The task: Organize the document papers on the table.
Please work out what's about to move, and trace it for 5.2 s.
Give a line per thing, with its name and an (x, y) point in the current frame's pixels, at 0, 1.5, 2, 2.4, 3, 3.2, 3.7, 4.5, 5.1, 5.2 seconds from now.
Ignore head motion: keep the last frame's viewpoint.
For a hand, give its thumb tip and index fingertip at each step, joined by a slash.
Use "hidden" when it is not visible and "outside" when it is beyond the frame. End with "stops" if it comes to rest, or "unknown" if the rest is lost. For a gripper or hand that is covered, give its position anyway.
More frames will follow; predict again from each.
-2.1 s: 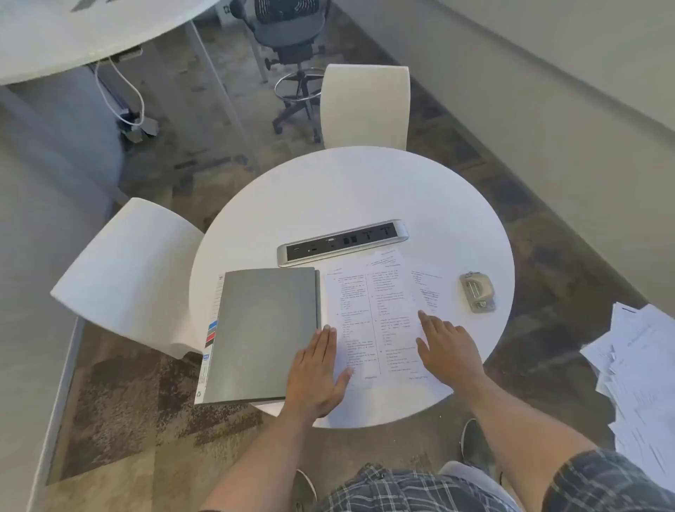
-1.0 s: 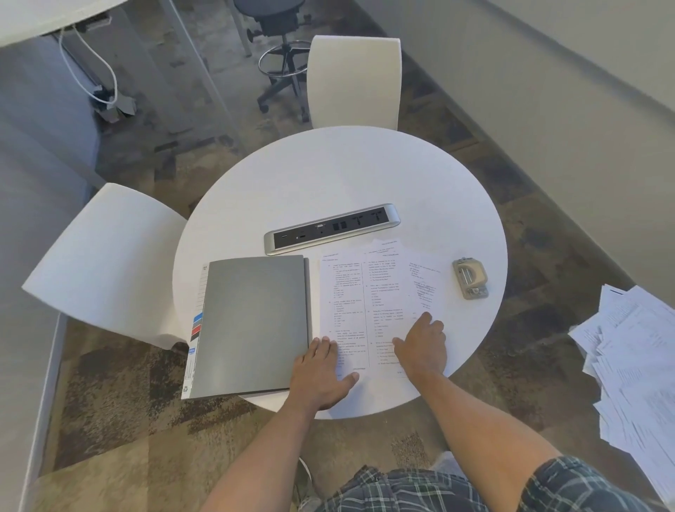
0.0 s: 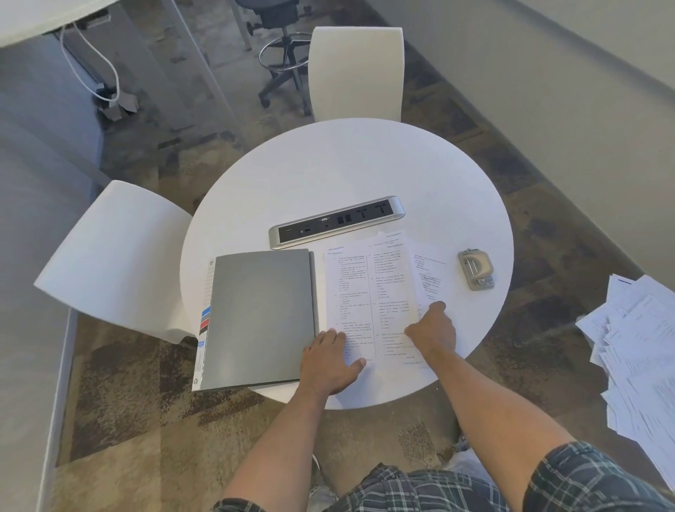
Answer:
stack of printed white papers: (373, 299) (370, 300) (369, 300) (367, 300) (365, 302) (363, 318) (362, 329) (354, 314) (360, 297) (359, 304)
left hand: (363, 357)/(342, 332) (357, 356)/(340, 332) (356, 361)/(340, 333) (355, 350)/(342, 333) (338, 309)/(322, 320) (330, 324)/(323, 324) (324, 335)/(325, 335) (318, 327)/(322, 324) (322, 311)/(322, 313) (322, 311)/(313, 311)
right hand: (413, 332)/(430, 317) (391, 337)/(419, 320) (386, 345)/(415, 324) (393, 309)/(403, 302) (395, 302)/(394, 294) (410, 300)/(405, 307) (415, 333)/(438, 319) (416, 321)/(427, 324) (416, 311)/(416, 303) (412, 316)/(411, 307)

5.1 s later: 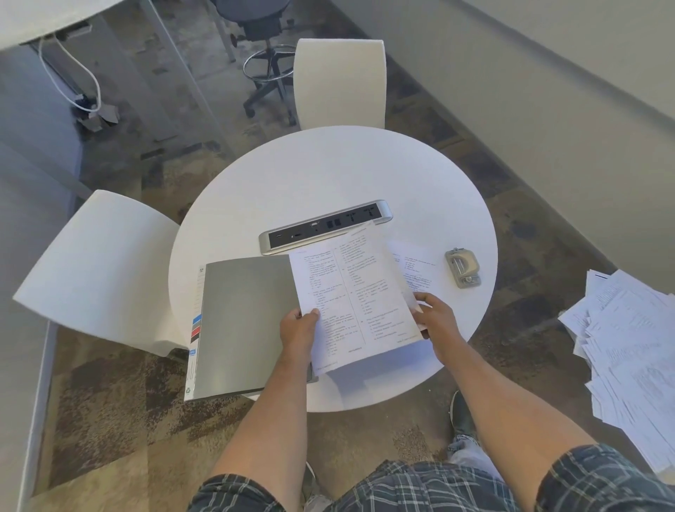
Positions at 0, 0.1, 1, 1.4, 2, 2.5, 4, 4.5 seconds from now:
stack of printed white papers: (352, 298) (352, 304) (363, 337) (368, 343) (365, 334) (361, 310) (360, 299) (358, 287)
left hand: (315, 314)/(316, 315) (315, 314)/(306, 313) (330, 337)/(331, 332) (337, 339)/(338, 330) (328, 332)/(331, 329) (323, 321)/(324, 317) (321, 315)/(320, 310) (336, 296)/(329, 286)
right hand: (407, 310)/(407, 301) (404, 314)/(402, 306) (406, 321)/(431, 307) (406, 319)/(434, 301) (415, 308)/(431, 296) (406, 300)/(398, 297) (403, 266)/(391, 280) (389, 294)/(385, 275)

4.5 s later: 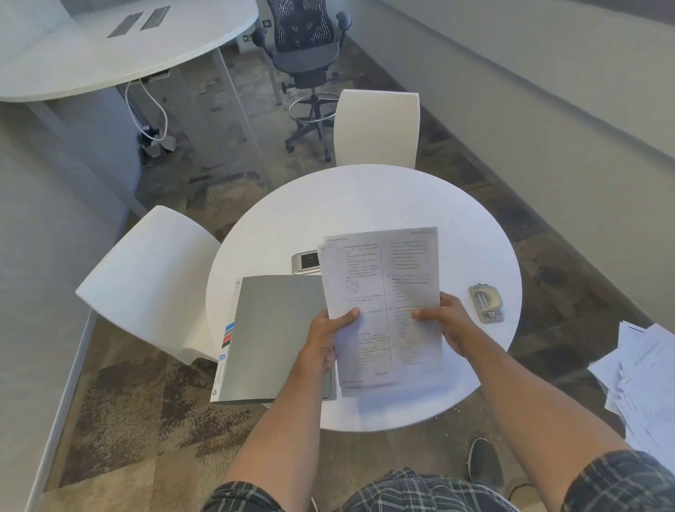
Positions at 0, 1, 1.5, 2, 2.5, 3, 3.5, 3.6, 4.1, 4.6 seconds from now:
stack of printed white papers: (384, 308) (388, 309) (387, 313) (386, 323) (389, 328) (390, 338) (387, 337) (386, 336) (399, 314) (399, 338)
left hand: (363, 314)/(356, 306) (359, 325)/(356, 313) (355, 314)/(354, 310) (363, 326)/(359, 317) (344, 340)/(341, 337) (347, 349)/(344, 342) (355, 335)/(357, 340) (362, 326)/(361, 332) (380, 311)/(374, 311) (360, 340)/(354, 341)
right hand: (413, 317)/(410, 300) (415, 327)/(415, 308) (410, 315)/(409, 308) (407, 323)/(405, 309) (411, 328)/(413, 316) (424, 337)/(421, 324) (412, 335)/(426, 311) (394, 316)/(400, 311) (411, 316)/(406, 301) (425, 329)/(430, 320)

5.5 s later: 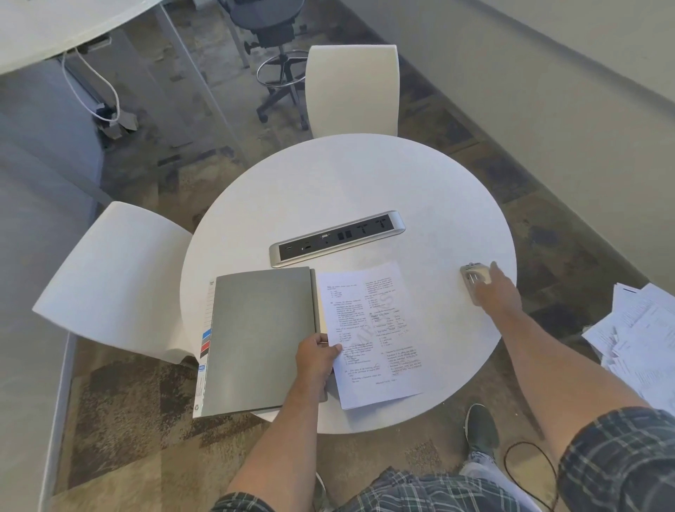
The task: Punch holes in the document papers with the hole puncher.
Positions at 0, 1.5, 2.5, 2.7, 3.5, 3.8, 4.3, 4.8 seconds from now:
metal hole puncher: (476, 282) (422, 320) stops
left hand: (338, 348)/(336, 347) (338, 354)/(335, 351) (339, 356)/(338, 354) (339, 356)/(340, 354) (340, 354)/(321, 320) stops
right hand: (482, 281)/(497, 264) (428, 312)/(428, 307) (423, 319)/(439, 321) (423, 319)/(442, 310) (443, 313)/(440, 306) (436, 319)/(442, 310) (423, 320)/(449, 311) (425, 318)/(448, 315)

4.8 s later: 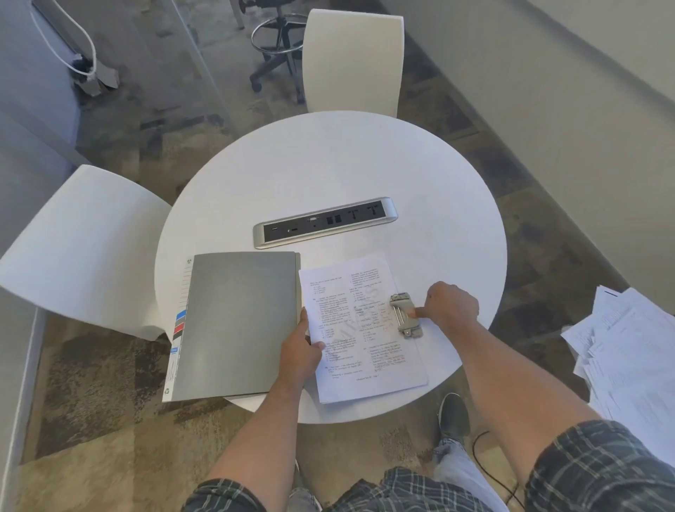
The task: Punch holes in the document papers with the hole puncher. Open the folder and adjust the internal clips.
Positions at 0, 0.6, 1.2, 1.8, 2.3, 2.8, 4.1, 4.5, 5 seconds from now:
stack of printed white papers: (359, 327) (359, 328) (358, 330) (400, 305) (405, 302) (411, 304) stops
metal hole puncher: (406, 316) (429, 297) (461, 273) stops
gray ring binder folder: (237, 324) (237, 324) (237, 324) (237, 324) (237, 324) (237, 330) (262, 327) (268, 329) (248, 347)
left hand: (321, 343)/(306, 308) (321, 344)/(307, 308) (323, 342)/(316, 307) (366, 314)/(368, 293) (324, 344)/(315, 324) (289, 404)/(285, 346) (300, 359)/(305, 360) (246, 352)/(270, 346) (135, 390)/(136, 370)
right hand: (411, 312)/(434, 310) (439, 292)/(448, 297) (480, 273)/(484, 266) (421, 322)/(423, 301) (427, 331)/(419, 314) (341, 369)/(336, 351) (326, 395)/(317, 343) (329, 393)/(325, 344) (344, 385)/(334, 347)

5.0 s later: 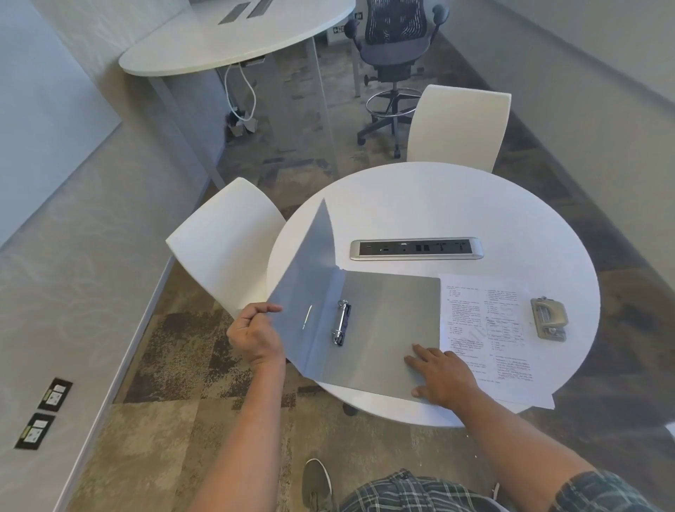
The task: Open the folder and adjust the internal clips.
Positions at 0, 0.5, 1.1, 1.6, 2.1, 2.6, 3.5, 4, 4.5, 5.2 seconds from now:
gray ring binder folder: (340, 327) (329, 331) (326, 333) (325, 334) (326, 332) stops
left hand: (271, 321)/(278, 304) (215, 355)/(222, 336) (279, 367)/(278, 345) (333, 378)/(326, 352) (332, 379)/(329, 337) (332, 381)/(332, 334) (337, 338)/(341, 338) (343, 332)/(337, 332) (343, 321)/(341, 332) (332, 343)/(334, 338)
right hand: (413, 387)/(408, 353) (420, 384)/(408, 352) (424, 381)/(411, 357) (394, 366)/(404, 349) (381, 357)/(355, 326) (360, 354)/(339, 323) (362, 353)/(347, 323) (362, 367)/(352, 320) (355, 372)/(347, 323) (346, 370)/(339, 327)

